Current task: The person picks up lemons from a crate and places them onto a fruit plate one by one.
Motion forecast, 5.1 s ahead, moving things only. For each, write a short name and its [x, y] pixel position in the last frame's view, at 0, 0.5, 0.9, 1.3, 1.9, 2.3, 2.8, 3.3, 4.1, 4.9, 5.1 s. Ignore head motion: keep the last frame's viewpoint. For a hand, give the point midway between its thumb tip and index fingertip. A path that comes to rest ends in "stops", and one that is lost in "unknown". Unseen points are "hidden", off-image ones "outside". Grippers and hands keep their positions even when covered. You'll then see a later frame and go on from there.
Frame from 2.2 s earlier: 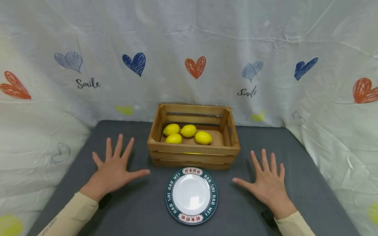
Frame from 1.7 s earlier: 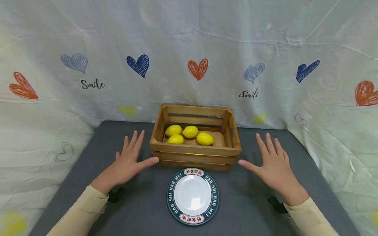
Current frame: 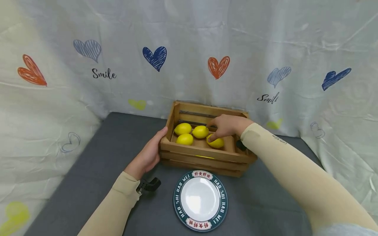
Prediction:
yellow lemon: [215, 142] [215, 142] [214, 141] [214, 142] [215, 139] [223, 134] [223, 148] [211, 169] [197, 185] stops
right hand: [205, 134] [208, 136] [209, 139] [210, 142] [211, 139] [220, 136] [221, 150] [210, 172] [195, 187] stops

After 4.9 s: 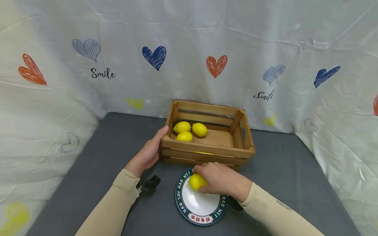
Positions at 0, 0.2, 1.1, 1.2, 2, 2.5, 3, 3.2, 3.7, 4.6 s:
yellow lemon: [200, 130] [200, 130] [200, 130] [200, 130] [200, 130] [198, 132] [200, 133] [203, 129] [216, 127] [225, 161]
right hand: [194, 183] [194, 183] [197, 134] [199, 128] [195, 126] [192, 132] [194, 133] [197, 129] [211, 130] [220, 167]

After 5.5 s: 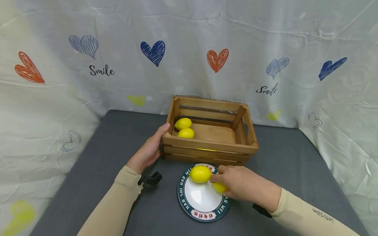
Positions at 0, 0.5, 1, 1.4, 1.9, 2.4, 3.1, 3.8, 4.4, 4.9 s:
yellow lemon: hidden hidden hidden hidden hidden hidden hidden hidden [208, 133] [220, 125]
right hand: [217, 189] [213, 192] [211, 192] [211, 172] [204, 134] [201, 127] [198, 145] [195, 151] [201, 134] [213, 127]

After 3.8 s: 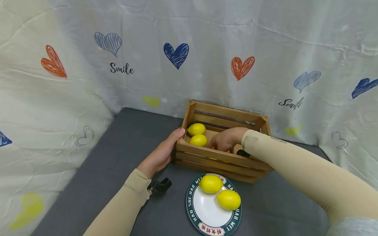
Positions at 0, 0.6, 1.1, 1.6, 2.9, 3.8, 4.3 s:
yellow lemon: hidden [225, 142] [240, 136] [225, 163] [199, 207] [199, 203] [201, 199]
right hand: [208, 159] [217, 142] [232, 137] [218, 168] [195, 212] [198, 206] [206, 168]

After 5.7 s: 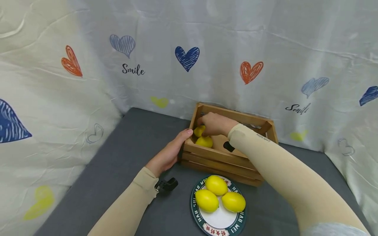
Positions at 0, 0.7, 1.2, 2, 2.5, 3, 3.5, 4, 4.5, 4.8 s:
yellow lemon: [200, 131] [200, 134] [206, 132] [231, 135] [244, 146] [238, 190] [236, 218] [234, 225] [231, 221] [231, 219]
right hand: [198, 131] [198, 133] [203, 133] [227, 138] [238, 149] [233, 195] [233, 223] [232, 230] [231, 226] [231, 221]

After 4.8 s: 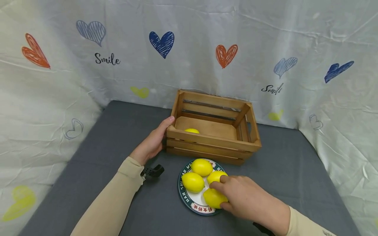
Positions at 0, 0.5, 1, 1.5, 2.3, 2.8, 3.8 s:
yellow lemon: [192, 131] [192, 131] [192, 131] [192, 131] [192, 131] [186, 132] [215, 120]
right hand: [215, 200] [212, 168] [199, 125] [189, 121] [186, 133] [187, 134] [209, 124]

